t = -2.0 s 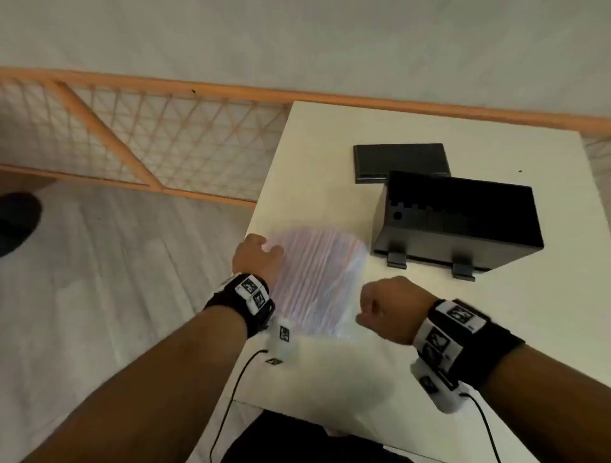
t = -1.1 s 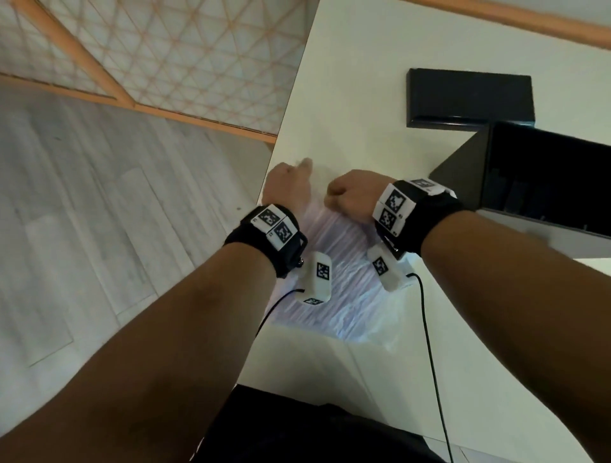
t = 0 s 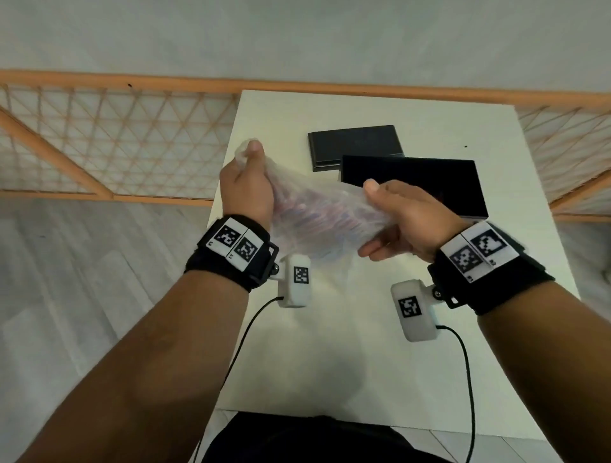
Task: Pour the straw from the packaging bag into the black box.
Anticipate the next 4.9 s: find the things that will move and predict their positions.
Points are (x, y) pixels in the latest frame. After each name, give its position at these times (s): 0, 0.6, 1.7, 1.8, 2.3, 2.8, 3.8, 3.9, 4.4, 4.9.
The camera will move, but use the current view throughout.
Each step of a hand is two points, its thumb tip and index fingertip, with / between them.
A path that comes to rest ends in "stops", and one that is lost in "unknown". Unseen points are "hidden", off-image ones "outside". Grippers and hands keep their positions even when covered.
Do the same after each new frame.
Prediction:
clear plastic packaging bag: (320, 215) (297, 141) (391, 61) (396, 58) (392, 112) (396, 107) (395, 133) (399, 124) (395, 125) (401, 127)
bunch of pink and blue striped straws: (320, 218) (305, 157) (393, 61) (398, 64) (394, 112) (398, 112) (397, 159) (400, 160) (396, 165) (402, 163)
left hand: (252, 143)/(269, 170) (251, 101)/(282, 131) (436, 79)/(375, 83) (435, 87)/(375, 74) (416, 164)/(384, 125) (423, 163)/(388, 121) (416, 164)/(397, 117) (427, 138)/(406, 110) (405, 84)/(375, 77) (401, 138)/(356, 101)
right hand: (361, 183)/(361, 212) (334, 110)/(313, 106) (381, 135)/(379, 83) (381, 142)/(387, 76) (389, 188)/(391, 117) (382, 183)/(394, 109) (391, 182)/(402, 102) (394, 170)/(409, 84) (413, 130)/(433, 60) (436, 65)/(426, 51)

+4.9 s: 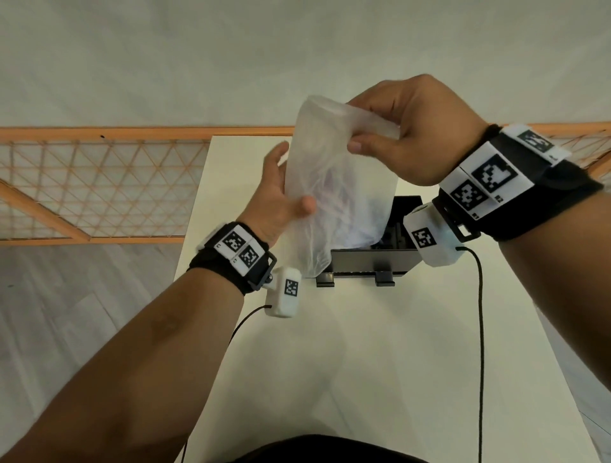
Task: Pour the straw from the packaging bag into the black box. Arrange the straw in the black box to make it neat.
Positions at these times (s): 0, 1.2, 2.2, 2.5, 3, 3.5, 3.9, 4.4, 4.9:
clear plastic packaging bag: (336, 181) hidden hidden (343, 77) (343, 135) (311, 141) (232, 204) (265, 239) (266, 254)
bunch of pink and blue striped straws: (344, 210) hidden (341, 228) (341, 228) (341, 228) (341, 228) (341, 228) (330, 212) (320, 239)
open black box: (368, 246) (368, 246) (368, 246) (368, 246) (368, 246) (368, 246) (368, 240) (364, 251) (362, 271)

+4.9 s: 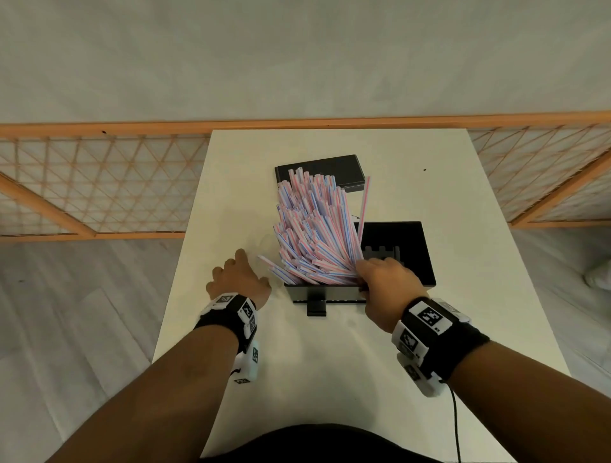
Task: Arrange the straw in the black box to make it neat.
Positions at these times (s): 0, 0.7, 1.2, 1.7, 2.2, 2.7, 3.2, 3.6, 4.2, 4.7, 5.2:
left hand: (265, 277)/(242, 256) (266, 260)/(236, 241) (315, 298)/(294, 263) (334, 243)/(314, 246) (312, 236)/(303, 257) (317, 232)/(267, 229) (312, 236)/(268, 235) (303, 229)/(263, 230) (302, 227)/(255, 210) (316, 233)/(266, 218) (314, 240)/(275, 230)
right hand: (365, 286)/(360, 279) (353, 252)/(372, 233) (348, 282)/(338, 243) (319, 289)/(331, 235) (325, 279)/(339, 223) (337, 268)/(364, 231) (347, 233)/(364, 222) (369, 222)/(382, 219) (389, 241)/(389, 241) (346, 204)/(344, 211) (359, 216)/(359, 217)

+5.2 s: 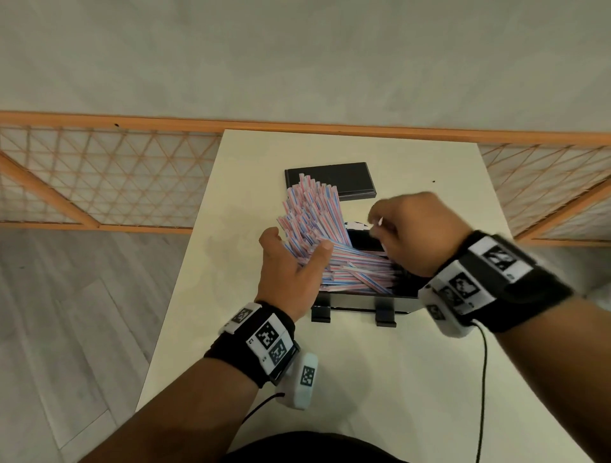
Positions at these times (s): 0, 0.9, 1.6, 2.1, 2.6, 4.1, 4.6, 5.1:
bunch of pink and blue striped straws: (325, 239) (327, 236) (329, 236) (331, 234) (332, 237) (342, 233) stops
left hand: (324, 246)/(285, 233) (323, 232)/(293, 219) (298, 228)/(280, 236) (319, 230)/(283, 230) (295, 214)/(281, 233) (319, 225)/(288, 213) (307, 221)/(291, 232) (322, 245)/(297, 246)
right hand: (372, 225)/(371, 226) (356, 303)/(367, 288) (335, 320)/(346, 295) (329, 300)/(346, 285) (352, 309)/(359, 295) (342, 303)/(338, 289) (338, 323)/(335, 287) (331, 310)/(364, 305)

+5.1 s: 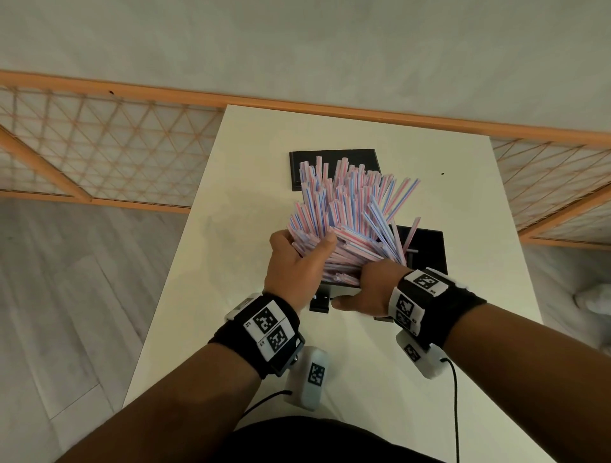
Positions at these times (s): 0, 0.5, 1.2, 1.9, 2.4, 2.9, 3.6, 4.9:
left hand: (329, 234)/(302, 234) (322, 226)/(293, 221) (336, 217)/(285, 207) (304, 211)/(282, 215) (317, 211)/(292, 213) (314, 214)/(284, 209) (337, 225)/(297, 219) (324, 229)/(301, 222)
right hand: (334, 301)/(369, 298) (331, 295)/(338, 270) (327, 298)/(331, 274) (368, 302)/(376, 279) (349, 305)/(355, 292) (331, 303)/(334, 269) (325, 298)/(330, 264) (339, 311)/(352, 290)

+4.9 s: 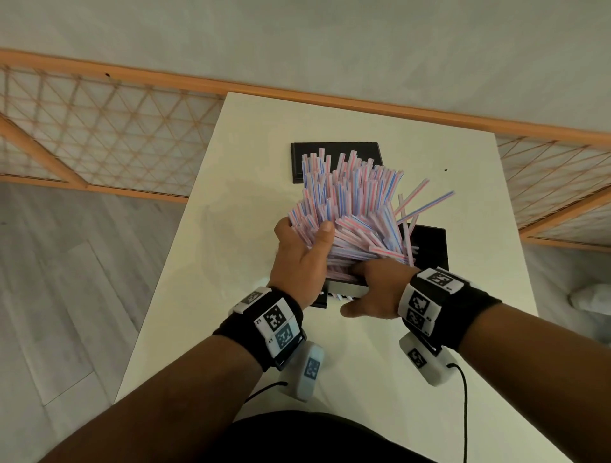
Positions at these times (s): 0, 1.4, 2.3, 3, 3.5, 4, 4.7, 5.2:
bunch of pink and blue striped straws: (351, 212) (351, 209) (352, 216) (339, 218) (339, 218) (341, 213) stops
left hand: (326, 224)/(302, 215) (288, 195)/(270, 188) (321, 206)/(281, 201) (303, 206)/(285, 202) (301, 202)/(290, 204) (324, 195)/(298, 192) stops
right hand: (338, 307)/(351, 286) (314, 287)/(343, 279) (345, 315)/(340, 289) (391, 257)/(386, 249) (397, 271)/(379, 254) (370, 234)/(358, 222) (363, 278)/(363, 274) (333, 292)/(341, 273)

